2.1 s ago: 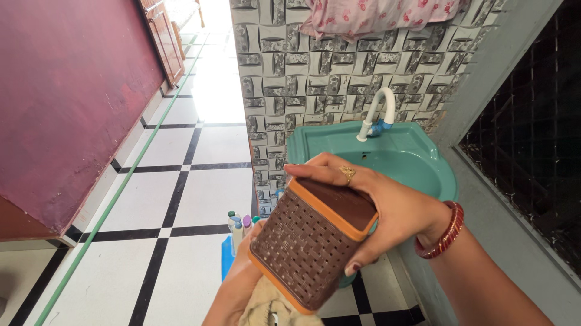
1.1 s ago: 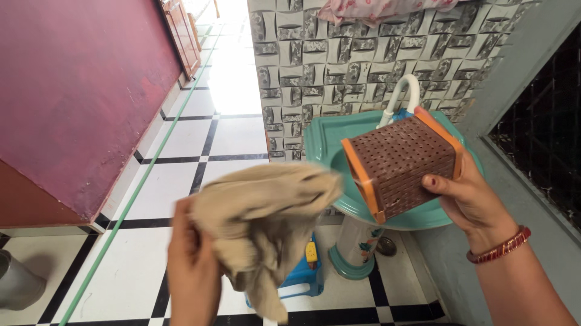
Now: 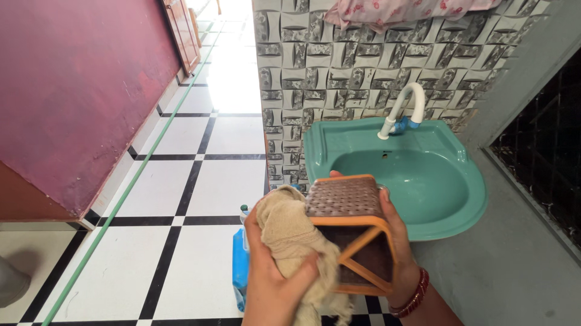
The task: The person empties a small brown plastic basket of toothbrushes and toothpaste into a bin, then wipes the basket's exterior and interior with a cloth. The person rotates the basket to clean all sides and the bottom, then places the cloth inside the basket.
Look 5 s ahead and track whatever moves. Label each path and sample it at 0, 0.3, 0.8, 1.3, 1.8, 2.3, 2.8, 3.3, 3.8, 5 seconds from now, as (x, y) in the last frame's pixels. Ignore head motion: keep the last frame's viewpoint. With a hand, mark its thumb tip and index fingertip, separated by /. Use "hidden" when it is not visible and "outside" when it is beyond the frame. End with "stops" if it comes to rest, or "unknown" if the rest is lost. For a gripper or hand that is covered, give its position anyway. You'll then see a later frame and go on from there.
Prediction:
brown plastic basket with orange rims: (352, 231) (350, 231) (357, 209) (349, 179) (313, 187) (303, 198) (316, 205) (350, 187) (351, 233) (196, 299)
beige cloth: (298, 249) (297, 236) (270, 270) (328, 252) (280, 202) (300, 242) (265, 214) (314, 223) (312, 265) outside
left hand: (313, 254)/(275, 198) (310, 244)/(273, 202) (290, 271)/(264, 247) (311, 288)/(329, 233) (282, 234)/(261, 178) (273, 269)/(303, 240) (257, 249)/(273, 196) (315, 246)/(282, 207) (307, 298)/(276, 265) outside
right hand: (380, 187)/(332, 179) (387, 197)/(347, 195) (410, 201)/(367, 180) (415, 158)/(365, 141) (289, 236)/(331, 149) (294, 235)/(313, 169) (297, 244)/(310, 192) (324, 231)/(364, 153) (350, 277)/(343, 184) (230, 242)/(200, 256)

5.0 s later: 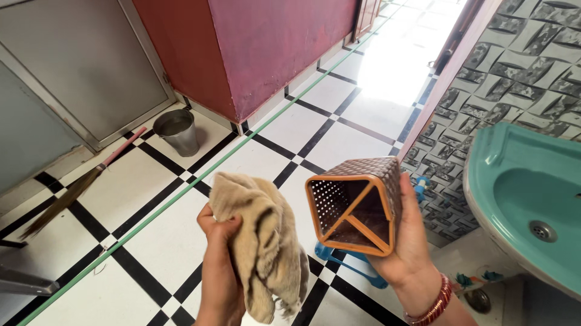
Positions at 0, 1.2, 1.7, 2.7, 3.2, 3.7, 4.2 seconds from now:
brown plastic basket with orange rims: (356, 206) (387, 206) (349, 220) (349, 208) (344, 206) (383, 216) (362, 240)
beige cloth: (261, 243) (259, 222) (206, 205) (313, 253) (307, 257) (264, 232) (290, 236)
left hand: (235, 216)/(232, 201) (232, 184)/(241, 174) (187, 170)/(212, 169) (340, 297)/(338, 258) (332, 289)/(336, 268) (241, 222)/(241, 200) (276, 222)/(265, 208)
right hand: (405, 178)/(374, 177) (445, 187)/(418, 173) (400, 191)/(364, 181) (406, 184)/(370, 176) (403, 180)/(365, 175) (397, 177)/(360, 180) (382, 216)/(356, 216)

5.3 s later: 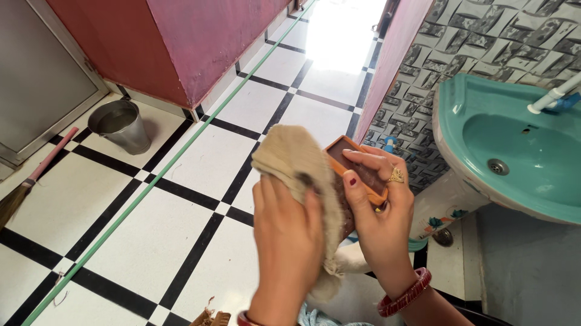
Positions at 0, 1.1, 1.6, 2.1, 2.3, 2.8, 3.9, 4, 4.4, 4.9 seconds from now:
brown plastic basket with orange rims: (350, 186) (340, 209) (331, 208) (329, 217) (328, 219) (327, 218) (323, 229) (323, 234) (349, 202) (338, 217)
beige cloth: (304, 186) (301, 197) (268, 188) (258, 181) (253, 186) (251, 187) (265, 206) (269, 206) (236, 198) (259, 197)
left hand: (321, 192)/(298, 181) (315, 218)/(289, 183) (316, 281)/(263, 168) (313, 290)/(265, 169) (311, 294)/(267, 170) (317, 292)/(266, 174) (318, 293)/(271, 178) (321, 297)/(276, 178) (305, 305)/(258, 181) (331, 291)/(269, 185)
right hand: (349, 175)/(352, 157) (333, 188)/(330, 152) (352, 183)/(335, 147) (386, 304)/(349, 141) (373, 295)/(345, 152) (371, 286)/(337, 147) (347, 293)/(309, 156) (344, 290)/(310, 156) (400, 241)/(364, 173) (377, 277)/(345, 150)

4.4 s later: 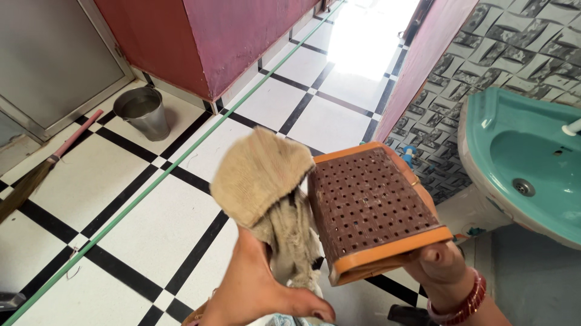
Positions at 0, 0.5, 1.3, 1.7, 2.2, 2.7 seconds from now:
brown plastic basket with orange rims: (374, 210) (368, 223) (368, 240) (376, 187) (393, 186) (399, 176)
beige cloth: (268, 195) (288, 196) (337, 196) (375, 246) (334, 241) (308, 221)
left hand: (333, 308)/(288, 180) (357, 297)/(298, 185) (374, 298)/(332, 177) (350, 275)/(363, 257) (346, 269)/(332, 266) (335, 256)/(319, 243)
right hand: (428, 254)/(391, 182) (411, 287)/(376, 157) (377, 313)/(369, 172) (388, 244)/(410, 141) (401, 254)/(433, 130) (398, 251)/(445, 125)

